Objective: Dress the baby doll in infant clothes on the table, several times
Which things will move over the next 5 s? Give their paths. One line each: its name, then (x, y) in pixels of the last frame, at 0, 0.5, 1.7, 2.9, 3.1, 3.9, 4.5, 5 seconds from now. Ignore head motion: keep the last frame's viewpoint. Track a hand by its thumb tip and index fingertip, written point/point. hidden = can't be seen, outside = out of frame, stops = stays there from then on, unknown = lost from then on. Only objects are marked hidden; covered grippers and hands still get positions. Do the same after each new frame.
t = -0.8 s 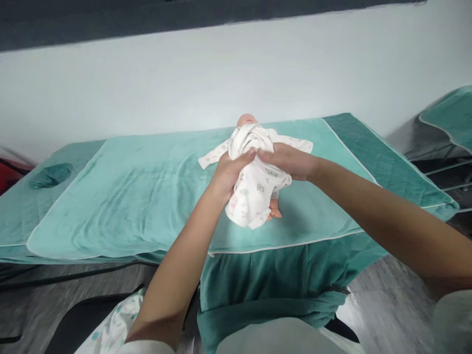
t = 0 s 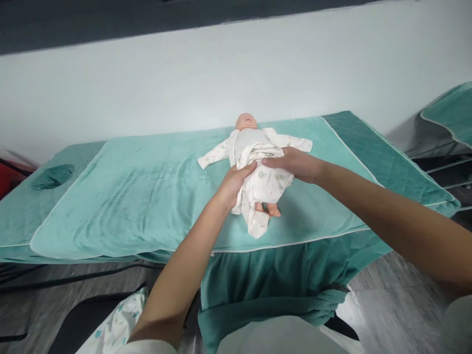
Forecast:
white patterned baby pants: (262, 185) (268, 225) (264, 214) (259, 178) (257, 173) (245, 173) stops
left hand: (260, 162)/(261, 159) (271, 207)/(270, 205) (258, 197)/(258, 195) (258, 156)/(258, 153) (253, 150)/(255, 147) (239, 152)/(239, 155) (243, 154)/(238, 158) (238, 148)/(239, 154)
right hand: (260, 166)/(259, 167) (276, 211)/(275, 209) (270, 192)/(270, 190) (270, 158)/(269, 156) (269, 153)/(268, 154) (235, 159)/(239, 158) (246, 158)/(248, 155) (246, 166)/(241, 158)

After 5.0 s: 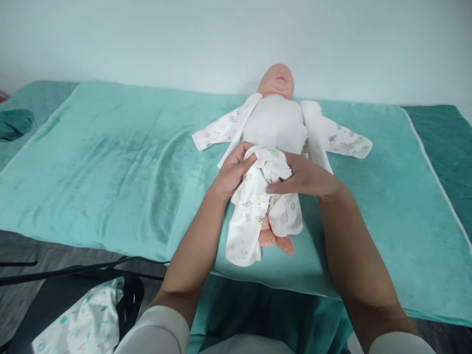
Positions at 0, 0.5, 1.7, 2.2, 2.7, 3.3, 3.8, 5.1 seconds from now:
white patterned baby pants: (262, 200) (271, 194) (270, 191) (268, 193) (271, 190) (279, 219) (288, 238) (280, 243)
left hand: (259, 152)/(257, 156) (275, 170)/(269, 153) (272, 175)/(270, 162) (262, 163)/(262, 155) (274, 178)/(273, 161) (279, 224)/(270, 209) (280, 252)/(275, 233) (268, 275)/(263, 267)
right hand: (267, 193)/(259, 171) (276, 148)/(270, 148) (273, 158)/(276, 155) (266, 185)/(258, 169) (270, 162)/(273, 156) (270, 197)/(267, 191) (283, 226)/(263, 213) (273, 219)/(269, 214)

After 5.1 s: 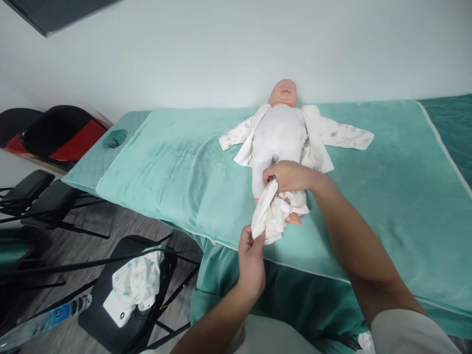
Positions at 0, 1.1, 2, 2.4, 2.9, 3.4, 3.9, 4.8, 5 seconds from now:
white patterned baby pants: (277, 209) (269, 202) (264, 202) (268, 203) (265, 200) (267, 195) (267, 189) stops
left hand: (264, 229)/(263, 227) (247, 194)/(247, 192) (247, 194)/(244, 188) (252, 212)/(255, 209) (253, 199)/(247, 202) (246, 178)/(243, 176) (246, 177)/(244, 174) (247, 180)/(246, 183) (247, 178)/(246, 181)
right hand: (272, 193)/(270, 189) (269, 192)/(270, 185) (266, 201)/(268, 191) (268, 195)/(271, 188) (269, 196)/(267, 186) (270, 185)/(270, 181) (271, 176)/(270, 175) (269, 181)/(264, 177) (268, 177)/(266, 174)

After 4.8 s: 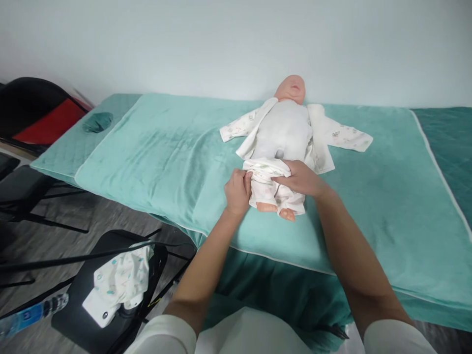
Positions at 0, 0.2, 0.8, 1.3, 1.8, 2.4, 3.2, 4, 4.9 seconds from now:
white patterned baby pants: (271, 187) (271, 186) (274, 188) (274, 193) (274, 195) (277, 190) (269, 183) (271, 180) (273, 173)
left hand: (250, 175)/(248, 179) (250, 173)/(247, 177) (246, 172)/(250, 170) (244, 170)/(246, 177) (254, 182)/(253, 179) (253, 178)/(252, 180) (249, 154)/(253, 149) (253, 153)/(250, 152) (259, 134)/(254, 138)
right hand: (273, 178)/(268, 173) (272, 173)/(270, 171) (283, 166)/(282, 164) (293, 172)/(299, 171) (292, 185)/(296, 178) (299, 162)/(306, 164) (295, 157)/(299, 160) (301, 150)/(303, 152) (299, 127)/(301, 136)

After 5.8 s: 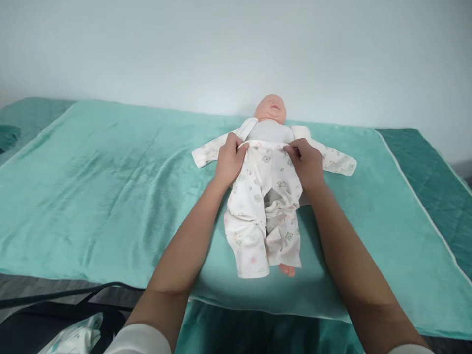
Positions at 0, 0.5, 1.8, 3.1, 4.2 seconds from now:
left hand: (251, 143)/(242, 148) (252, 138)/(248, 142) (220, 144)/(213, 145) (248, 143)/(253, 141) (242, 150)/(241, 153)
right hand: (286, 148)/(289, 154) (286, 141)/(290, 148) (309, 152)/(314, 158) (281, 152)/(286, 150) (291, 155)/(292, 153)

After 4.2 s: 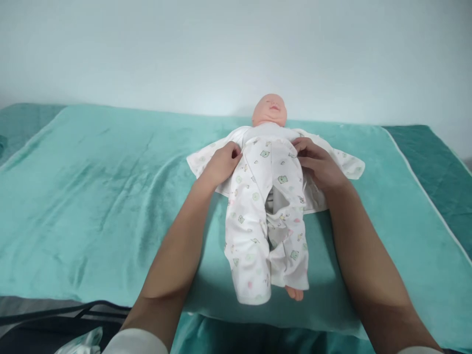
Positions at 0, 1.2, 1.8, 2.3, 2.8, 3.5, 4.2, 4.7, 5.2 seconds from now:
left hand: (241, 155)/(240, 159) (253, 162)/(253, 167) (248, 164)/(250, 166) (248, 163)/(249, 166) unknown
right hand: (295, 161)/(296, 158) (299, 175)/(299, 182) (300, 181)/(298, 181) (299, 185)/(295, 183) (297, 183)/(297, 185) (287, 170)/(294, 161) (295, 164)/(291, 153) (291, 167)/(292, 158) (291, 167)/(288, 157)

